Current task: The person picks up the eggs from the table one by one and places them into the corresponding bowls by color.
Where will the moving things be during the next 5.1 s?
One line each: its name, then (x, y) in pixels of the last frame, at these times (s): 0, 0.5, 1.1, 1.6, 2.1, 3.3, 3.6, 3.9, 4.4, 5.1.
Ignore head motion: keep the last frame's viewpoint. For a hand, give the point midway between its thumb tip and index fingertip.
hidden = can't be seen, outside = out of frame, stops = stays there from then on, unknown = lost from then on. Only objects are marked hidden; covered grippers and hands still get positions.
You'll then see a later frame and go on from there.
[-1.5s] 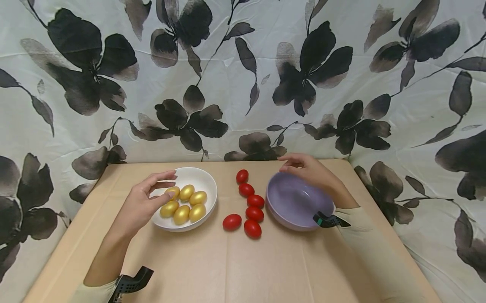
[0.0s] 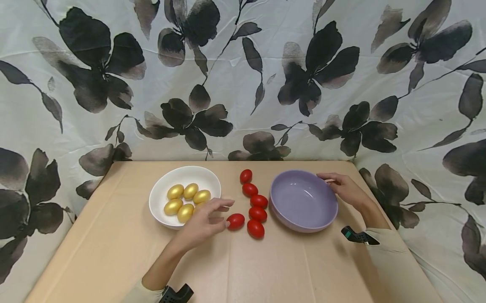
red egg: (235, 221) (235, 221) (237, 220) (237, 220) (243, 214) (276, 194) (283, 192) (288, 192) (295, 194) (300, 200)
left hand: (230, 214) (237, 223) (238, 220) (238, 221) (246, 215) (278, 194) (286, 192) (291, 192) (298, 196) (302, 203)

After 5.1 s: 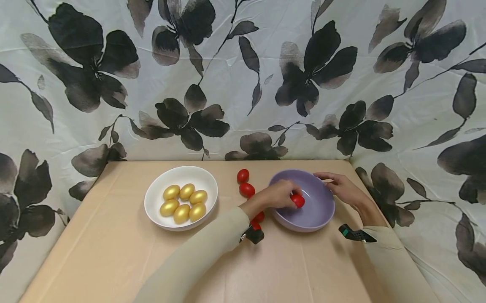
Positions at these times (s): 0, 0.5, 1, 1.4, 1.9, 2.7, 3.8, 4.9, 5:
left hand: (299, 203) (296, 209) (291, 193) (273, 184) (264, 202) (257, 226) (251, 234) stops

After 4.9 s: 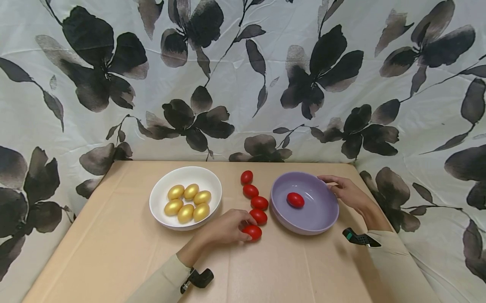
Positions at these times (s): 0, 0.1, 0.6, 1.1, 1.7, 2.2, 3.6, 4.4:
red egg: (252, 232) (252, 233) (254, 229) (259, 222) (267, 209) (277, 200) (294, 199) (297, 199)
left hand: (252, 234) (253, 234) (255, 231) (260, 224) (268, 209) (278, 200) (295, 200) (299, 202)

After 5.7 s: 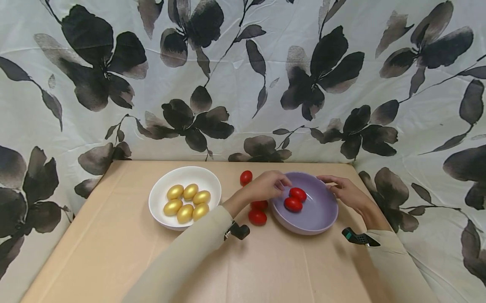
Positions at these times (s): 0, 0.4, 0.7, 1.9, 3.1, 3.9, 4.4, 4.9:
red egg: (246, 178) (246, 178) (247, 177) (249, 176) (256, 171) (265, 179) (276, 188) (287, 195)
left hand: (286, 190) (277, 181) (269, 176) (248, 179) (256, 171) (266, 180) (279, 188) (289, 196)

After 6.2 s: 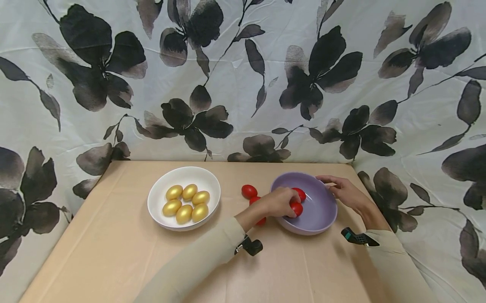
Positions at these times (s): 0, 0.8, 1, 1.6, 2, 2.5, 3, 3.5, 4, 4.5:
red egg: (249, 192) (249, 192) (249, 192) (249, 192) (249, 192) (249, 192) (252, 190) (253, 189) (256, 186) (257, 183)
left hand: (298, 211) (295, 209) (290, 200) (269, 185) (259, 184) (251, 188) (250, 190) (252, 190) (254, 187) (256, 183)

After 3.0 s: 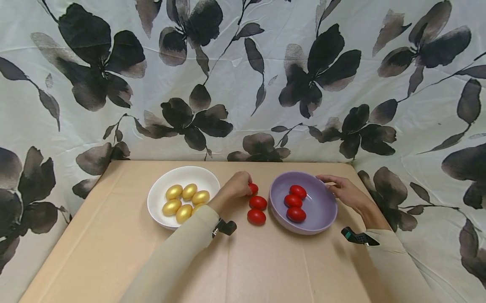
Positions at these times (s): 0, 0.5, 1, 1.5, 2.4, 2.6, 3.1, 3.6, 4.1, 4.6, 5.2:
red egg: (252, 189) (253, 188) (255, 185) (256, 183) (261, 181) (265, 182) (273, 183) (281, 185) (285, 189) (290, 192) (293, 198)
left hand: (250, 189) (252, 189) (254, 186) (256, 182) (261, 182) (265, 183) (273, 184) (281, 187) (286, 190) (291, 194) (293, 200)

